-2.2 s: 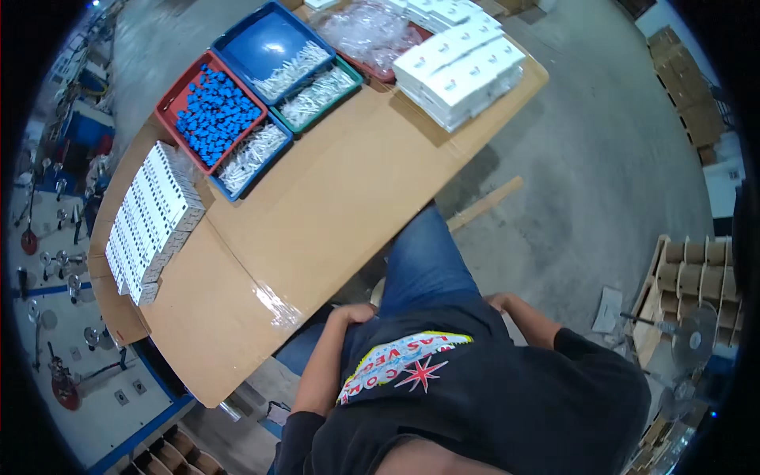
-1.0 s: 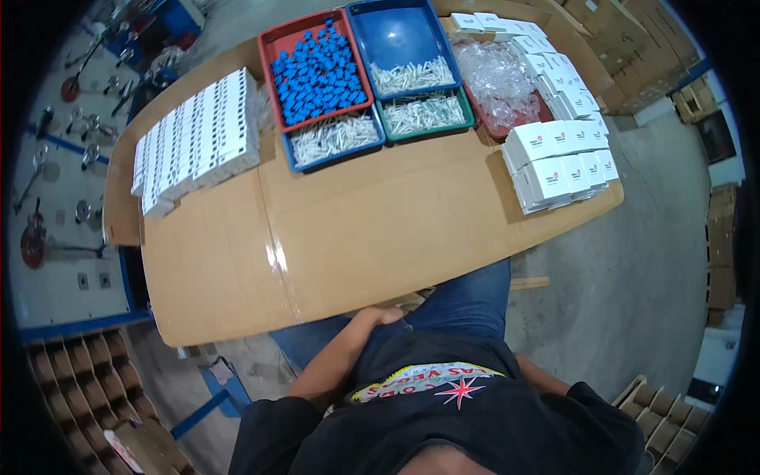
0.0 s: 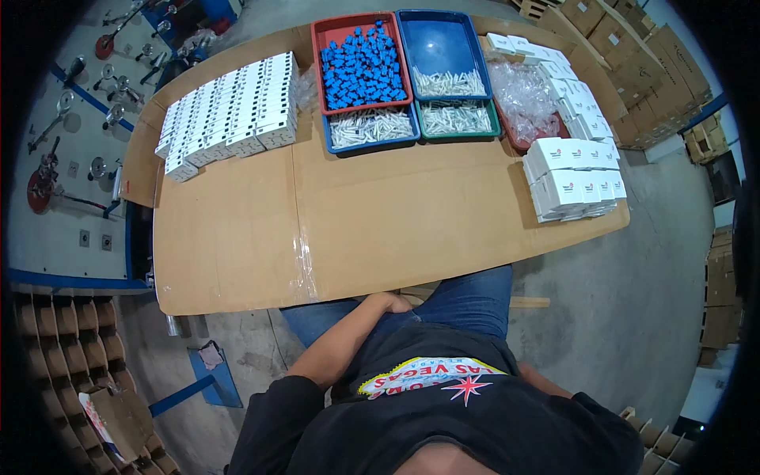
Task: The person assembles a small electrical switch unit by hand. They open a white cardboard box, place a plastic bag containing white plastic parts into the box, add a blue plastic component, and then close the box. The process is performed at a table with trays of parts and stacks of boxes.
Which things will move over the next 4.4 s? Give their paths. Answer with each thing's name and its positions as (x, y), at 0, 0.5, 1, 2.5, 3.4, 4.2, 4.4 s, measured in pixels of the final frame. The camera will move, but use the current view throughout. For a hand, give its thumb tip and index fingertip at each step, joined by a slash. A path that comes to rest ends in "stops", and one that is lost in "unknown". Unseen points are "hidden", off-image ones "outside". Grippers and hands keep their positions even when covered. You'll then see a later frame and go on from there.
white square plastic cover: (604, 153) (604, 153) (599, 158) (437, 236) (402, 223) (410, 226) (408, 227)
white molded plastic switch base: hidden hidden (605, 164) (439, 234) (399, 225) (407, 229) (405, 229)
left hand: (413, 317)/(410, 317) (412, 306)/(406, 301) (396, 250)/(398, 237) (443, 221)/(445, 193) (389, 207)/(407, 205) (396, 211)/(413, 209) (395, 212)/(412, 210)
right hand: (486, 376)/(485, 368) (493, 344)/(494, 340) (600, 164)/(599, 163) (444, 263)/(455, 212) (408, 242)/(403, 202) (422, 241)/(410, 206) (422, 241)/(410, 207)

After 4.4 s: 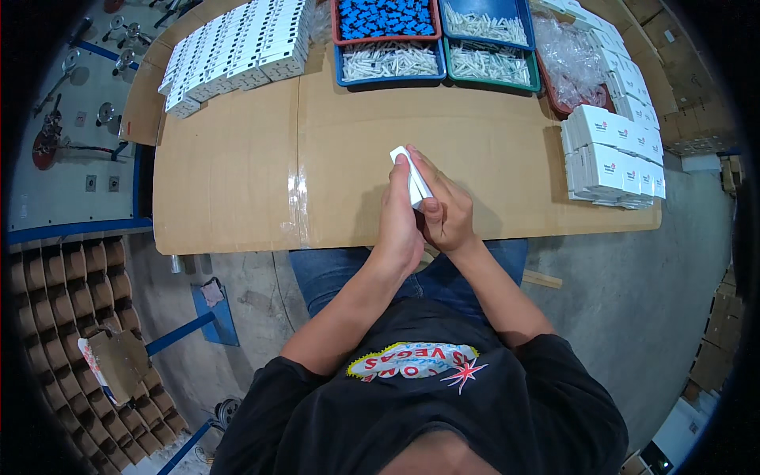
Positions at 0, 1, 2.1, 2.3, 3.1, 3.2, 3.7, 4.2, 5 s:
white square plastic cover: (417, 177) (414, 176) (409, 169) (414, 167) (415, 180) (415, 179) (407, 174) (415, 175) (401, 178)
white molded plastic switch base: (408, 179) (403, 170) (396, 171) (403, 168) (400, 172) (399, 171) (393, 172) (402, 175) (387, 175)
left hand: (397, 157)/(421, 158) (414, 170)/(392, 134) (413, 182)/(382, 138) (424, 192)/(382, 133) (396, 177)/(387, 137) (394, 180)/(387, 138) (387, 181)/(387, 147) (408, 195)/(384, 143) (362, 170)/(375, 140)
right hand: (425, 196)/(417, 154) (406, 206)/(420, 146) (425, 191)/(415, 151) (432, 181)/(422, 144) (401, 208)/(413, 147) (403, 204)/(413, 147) (416, 197)/(412, 154) (425, 204)/(416, 158) (399, 207)/(403, 153)

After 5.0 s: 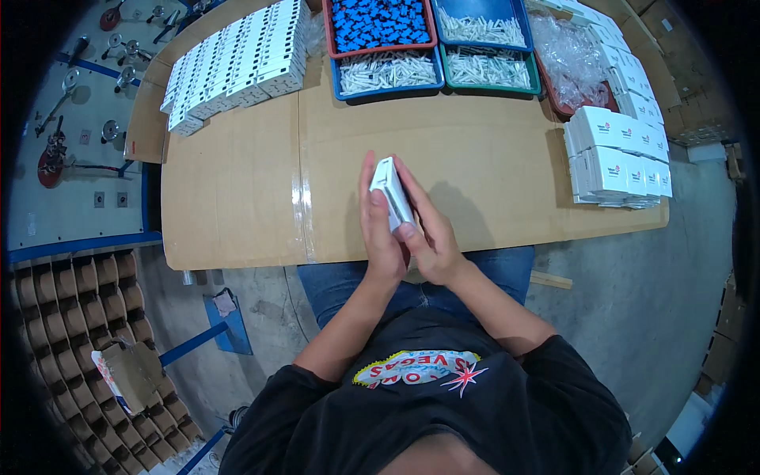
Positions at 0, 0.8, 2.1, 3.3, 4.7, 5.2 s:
white molded plastic switch base: (386, 194) (392, 197) (399, 199) (381, 214) (403, 201) (399, 200)
left hand: (360, 190)/(373, 157) (371, 180)/(418, 180) (387, 192)/(402, 175) (357, 194)/(398, 182) (357, 177)/(412, 188) (360, 180)/(416, 191)
right hand: (399, 226)/(401, 171) (403, 223)/(404, 183) (409, 215)/(414, 177) (394, 247)/(394, 188) (444, 189)/(417, 187) (446, 187)/(419, 186)

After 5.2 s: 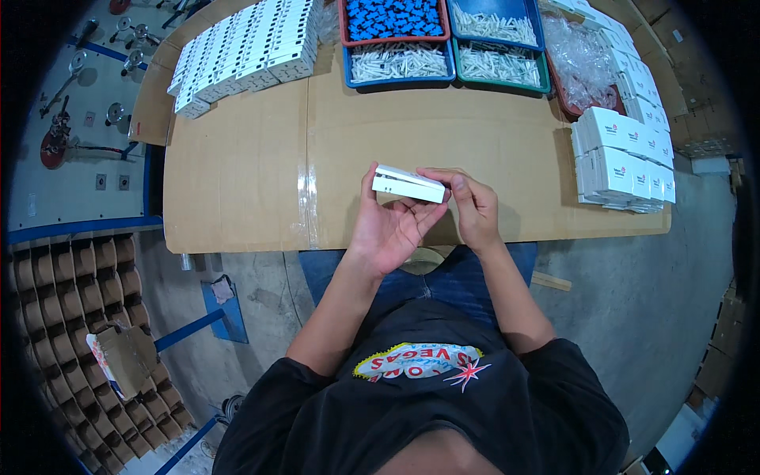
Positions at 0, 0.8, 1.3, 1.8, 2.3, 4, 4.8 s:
white square plastic cover: (411, 176) (412, 177) (419, 180) (424, 185) (427, 182) (422, 188) (415, 180)
left hand: (368, 165)/(425, 180) (372, 166)/(427, 177) (374, 164)/(426, 173) (396, 175)/(425, 173) (443, 217)/(408, 158) (400, 179)/(406, 161) (429, 203)/(389, 150)
right hand: (455, 176)/(427, 175) (454, 176)/(429, 177) (455, 175)/(429, 177) (460, 169)/(428, 172) (454, 176)/(435, 164) (419, 211)/(419, 164) (421, 213)/(415, 166)

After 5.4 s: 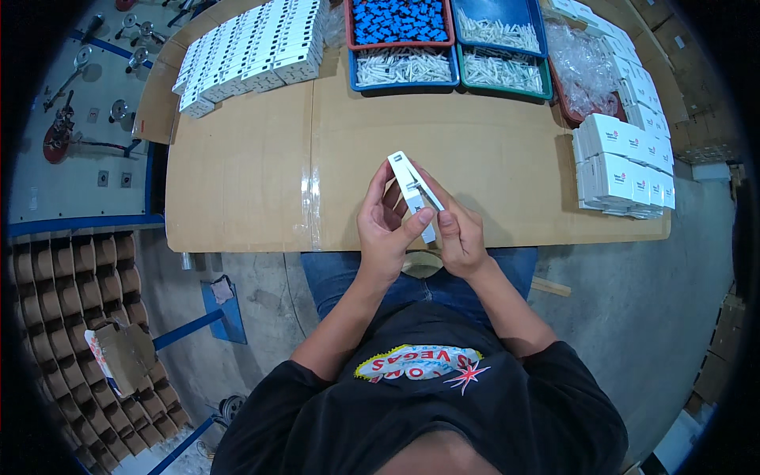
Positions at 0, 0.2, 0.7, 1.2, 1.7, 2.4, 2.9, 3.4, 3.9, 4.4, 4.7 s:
white square plastic cover: (424, 185) (423, 182) (445, 171) (456, 171) (460, 169) (471, 167) stops
white molded plastic switch base: (410, 195) (405, 195) (399, 187) (391, 182) (390, 176) stops
small clear plastic bag: hidden hidden hidden hidden hidden hidden hidden (550, 20) (573, 12) (457, 152) (440, 164)
left hand: (431, 212)/(394, 161) (415, 204)/(395, 164) (370, 174)/(399, 162) (388, 177)/(366, 161) (404, 197)/(364, 158) (404, 201)/(367, 162) (403, 207)/(365, 165) (400, 211)/(363, 169) (396, 198)/(361, 165) (449, 158)/(453, 151) (427, 160)/(435, 154)
right hand: (440, 209)/(423, 173) (445, 205)/(427, 175) (467, 176)/(444, 175) (466, 176)/(472, 160) (453, 187)/(464, 165) (532, 130)/(537, 117) (603, 51)/(602, 51) (555, 18)/(555, 12) (578, 16)/(578, 16) (473, 163)/(473, 161) (459, 177)/(456, 177)

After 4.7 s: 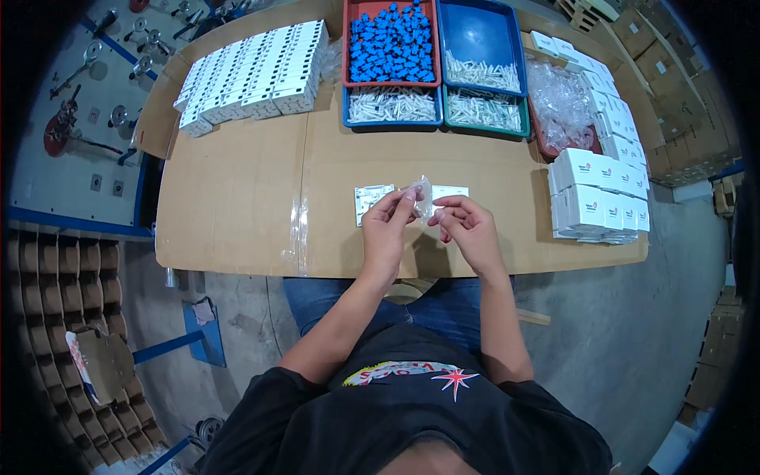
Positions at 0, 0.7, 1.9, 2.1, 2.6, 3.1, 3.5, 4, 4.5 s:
small clear plastic bag: (422, 198) (411, 200) (408, 205) (412, 206) (416, 203) (420, 202) (408, 208) (400, 210) (396, 209)
left hand: (409, 194)/(417, 189) (398, 196)/(404, 192) (386, 196)/(393, 195) (389, 199)/(393, 196) (405, 209)/(407, 208) (414, 213)/(415, 212) (402, 203)/(418, 201) (392, 201)/(404, 191) (382, 198)/(392, 191)
right hand: (438, 211)/(436, 210) (418, 218)/(416, 219) (425, 211)/(425, 203) (441, 206)/(444, 196) (416, 219)/(419, 204) (432, 206)/(433, 199) (424, 212)/(426, 199) (414, 216)/(420, 207) (412, 220)/(406, 212)

